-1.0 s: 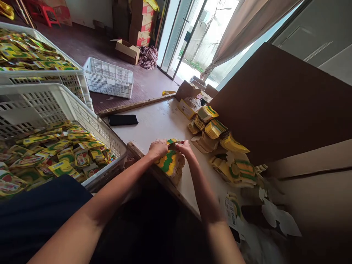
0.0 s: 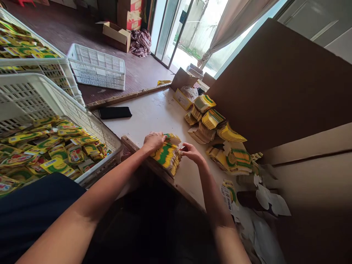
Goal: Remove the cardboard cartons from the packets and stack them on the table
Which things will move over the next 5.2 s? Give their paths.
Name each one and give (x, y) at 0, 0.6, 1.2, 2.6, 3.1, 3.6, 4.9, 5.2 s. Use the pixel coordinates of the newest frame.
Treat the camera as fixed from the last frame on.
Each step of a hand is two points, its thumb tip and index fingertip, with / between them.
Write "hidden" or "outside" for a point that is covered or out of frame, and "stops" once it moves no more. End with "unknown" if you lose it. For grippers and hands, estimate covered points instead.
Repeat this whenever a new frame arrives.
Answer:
right hand: (179, 153)/(180, 149) (181, 144)/(179, 141) (180, 144)/(178, 140) (175, 138)/(178, 135) (174, 138)/(177, 135) (170, 135)/(175, 132) (181, 141)/(180, 139) (182, 145)/(178, 143)

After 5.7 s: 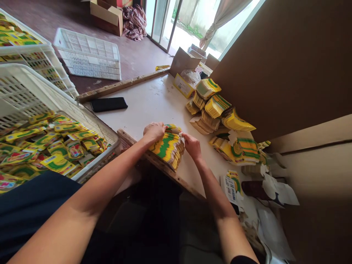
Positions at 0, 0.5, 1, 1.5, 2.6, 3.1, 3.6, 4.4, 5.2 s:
right hand: (184, 139)/(178, 136) (180, 130)/(179, 126) (175, 126)/(177, 121) unknown

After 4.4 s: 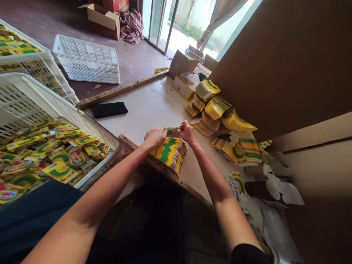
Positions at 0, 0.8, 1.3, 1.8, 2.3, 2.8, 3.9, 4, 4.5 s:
right hand: (179, 131)/(178, 127) (170, 123)/(171, 121) (182, 138)/(179, 134) (185, 135)/(183, 132) (183, 134)/(180, 133) (180, 131)/(178, 127) (174, 126)/(173, 122) stops

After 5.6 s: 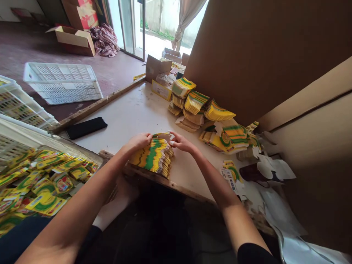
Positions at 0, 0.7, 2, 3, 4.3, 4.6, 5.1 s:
left hand: (151, 136)/(151, 141) (150, 136)/(151, 140) (151, 137)/(154, 139) (152, 139)/(155, 134) (136, 131)/(141, 129) (143, 139)/(143, 136) (144, 168)/(142, 135)
right hand: (171, 142)/(166, 133) (163, 139)/(155, 124) (165, 135)/(158, 130) (152, 125)/(152, 127) (165, 140)/(164, 136) (169, 145)/(169, 139) (164, 175)/(171, 146)

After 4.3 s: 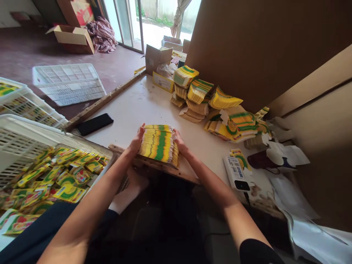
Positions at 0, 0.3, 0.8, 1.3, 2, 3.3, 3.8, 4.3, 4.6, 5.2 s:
left hand: (141, 125)/(145, 123) (147, 132)/(148, 130) (151, 159)/(147, 128) (153, 133)/(153, 137) (140, 127)/(138, 123) (171, 167)/(169, 168) (160, 165)/(162, 170) (168, 162)/(172, 162) (171, 164)/(171, 169) (173, 169)/(167, 173)
right hand: (169, 131)/(169, 128) (173, 136)/(174, 131) (170, 165)/(176, 137) (172, 134)/(172, 130) (191, 127)/(186, 120) (161, 207)/(170, 156) (162, 213)/(169, 162) (171, 201)/(177, 161) (168, 197)/(172, 162) (169, 195)/(172, 163)

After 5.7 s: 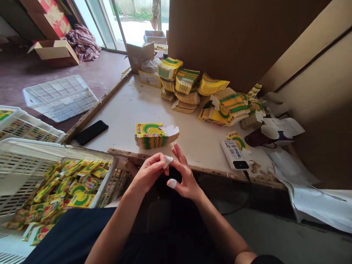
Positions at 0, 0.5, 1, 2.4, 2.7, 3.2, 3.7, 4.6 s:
left hand: (167, 162)/(162, 166) (168, 157)/(171, 159) (169, 159)/(170, 160) (169, 161)/(172, 161) (169, 162)/(172, 164) (171, 163)/(173, 164) (170, 167)/(172, 169) (172, 166)/(173, 169)
right hand: (165, 185)/(163, 157) (186, 178)/(176, 151) (176, 176)/(173, 154) (172, 165)/(168, 166) (173, 165)/(168, 167) (175, 168)/(171, 168) (173, 171)/(168, 170) (174, 172)/(170, 173)

